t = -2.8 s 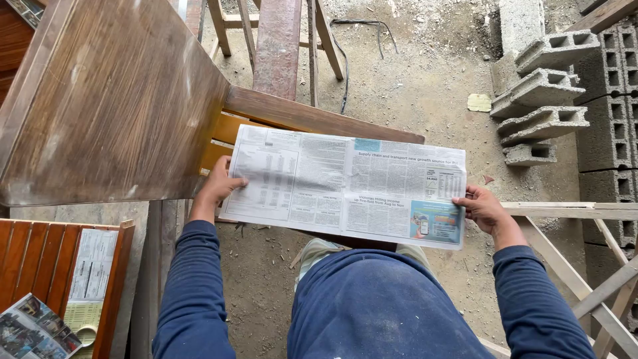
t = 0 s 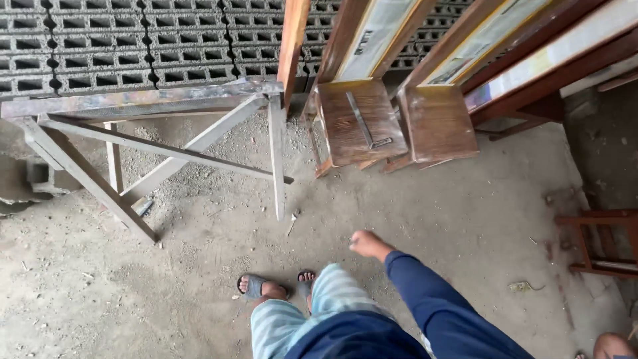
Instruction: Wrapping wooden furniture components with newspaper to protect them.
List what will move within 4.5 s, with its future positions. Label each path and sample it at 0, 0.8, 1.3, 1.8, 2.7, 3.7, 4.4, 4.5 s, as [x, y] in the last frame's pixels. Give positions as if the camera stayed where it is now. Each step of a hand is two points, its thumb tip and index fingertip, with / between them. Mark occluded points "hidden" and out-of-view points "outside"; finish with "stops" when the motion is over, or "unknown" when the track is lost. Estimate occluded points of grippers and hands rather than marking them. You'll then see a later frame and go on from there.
newspaper sheet with blue advert: hidden [122, 148] [122, 122] [223, 98] outside outside outside outside
left hand: [123, 282]/[83, 272] [201, 236]/[170, 203] [193, 260]/[191, 238] [214, 122]/[156, 110] outside outside outside outside

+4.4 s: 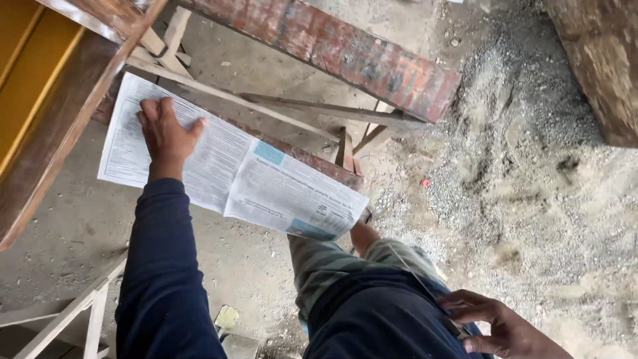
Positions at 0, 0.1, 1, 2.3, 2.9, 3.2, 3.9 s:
newspaper sheet with blue advert: [235, 176] [232, 174] [227, 155] [228, 157] [228, 152] [235, 153] [253, 144]
metal try square: [434, 297] [453, 310] [433, 223] [428, 216] [422, 211] [404, 207] [379, 160]
left hand: [209, 131]/[169, 110] [213, 129]/[174, 105] [230, 132]/[176, 88] [230, 133]/[176, 90] [230, 133]/[183, 106] [282, 150]/[241, 129] [352, 156]/[300, 139]
right hand: [472, 339]/[457, 318] [459, 344]/[447, 325] [454, 212]/[447, 203] [448, 203]/[440, 197] [438, 199]/[431, 191] [416, 193]/[408, 187] [403, 136]/[394, 145]

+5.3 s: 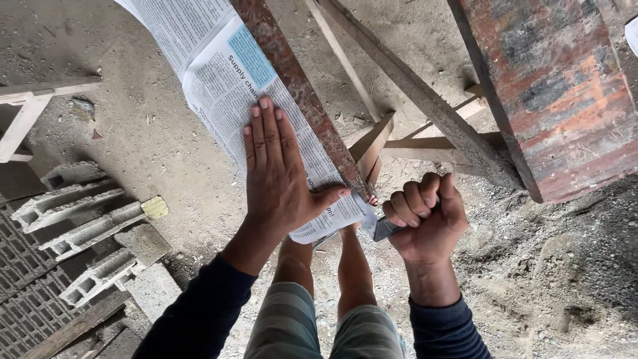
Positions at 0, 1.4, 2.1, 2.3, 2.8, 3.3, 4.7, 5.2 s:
newspaper sheet with blue advert: [224, 85] [214, 89] [223, 78] [223, 67] [220, 62] [222, 77] [200, 37] [191, 30]
metal try square: [379, 228] [344, 173] [327, 123] [324, 115] [322, 100] [304, 79] outside outside
left hand: [348, 190]/[274, 110] [300, 110]/[234, 48] [298, 101]/[233, 48] [297, 104]/[234, 50] [298, 101]/[235, 47] [298, 109]/[241, 59] outside outside
right hand: [453, 176]/[433, 205] [414, 121]/[402, 149] [385, 66]/[376, 95] [381, 61]/[372, 91] [390, 47]/[379, 85] [373, 23]/[361, 56] outside outside

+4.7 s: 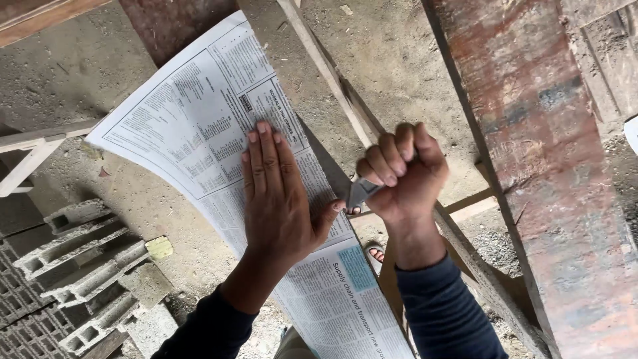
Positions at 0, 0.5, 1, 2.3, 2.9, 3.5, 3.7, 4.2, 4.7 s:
newspaper sheet with blue advert: [294, 254] [281, 233] [269, 232] [268, 267] [255, 280] [205, 213] [136, 125] [330, 271] outside
metal try square: [344, 184] [326, 146] [282, 84] outside outside stops
left hand: [339, 198]/[273, 134] [302, 90]/[240, 21] [301, 92]/[237, 20] [259, 113]/[251, 77] [170, 130]/[100, 130] [106, 87]/[144, 105] outside outside outside
right hand: [425, 122]/[415, 161] [413, 94]/[402, 130] [399, 49]/[384, 91] outside/[526, 347] [308, 328]/[351, 295] [319, 282]/[323, 294] [275, 236]/[284, 258] outside outside

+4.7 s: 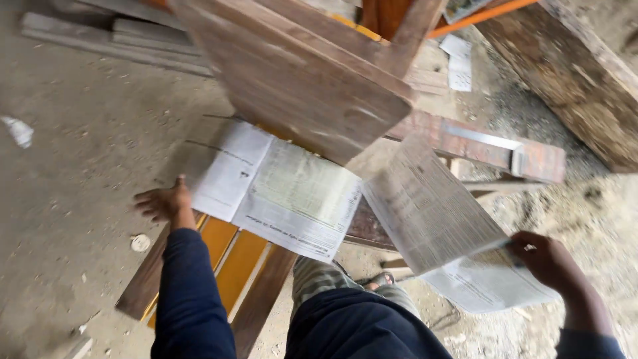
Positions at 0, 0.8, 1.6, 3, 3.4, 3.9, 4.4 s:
newspaper sheet with blue advert: [459, 234] [448, 246] [415, 232] [449, 248] [444, 250] [433, 238] [444, 236]
left hand: [182, 175]/[132, 197] [374, 207]/[370, 179] [337, 248]/[346, 233] [327, 216]/[324, 220] [331, 270]/[335, 245] [324, 243]/[327, 233] [339, 222]/[336, 215]
right hand: [512, 249]/[509, 243] [503, 226]/[515, 209] [477, 280]/[467, 272] [558, 285]/[554, 289] [560, 287]/[552, 282] [535, 282]/[530, 272] [548, 266]/[539, 268]

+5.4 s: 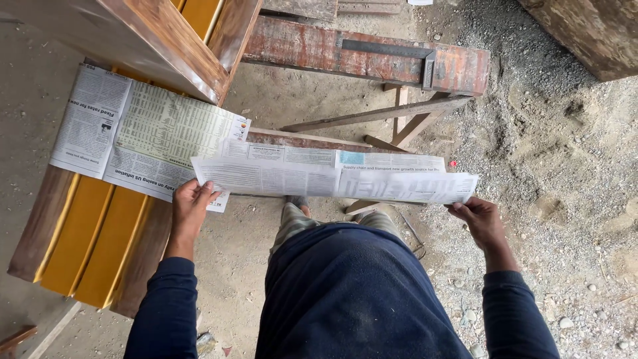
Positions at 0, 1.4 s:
right hand: [454, 207]/[450, 200] [439, 193]/[442, 200]

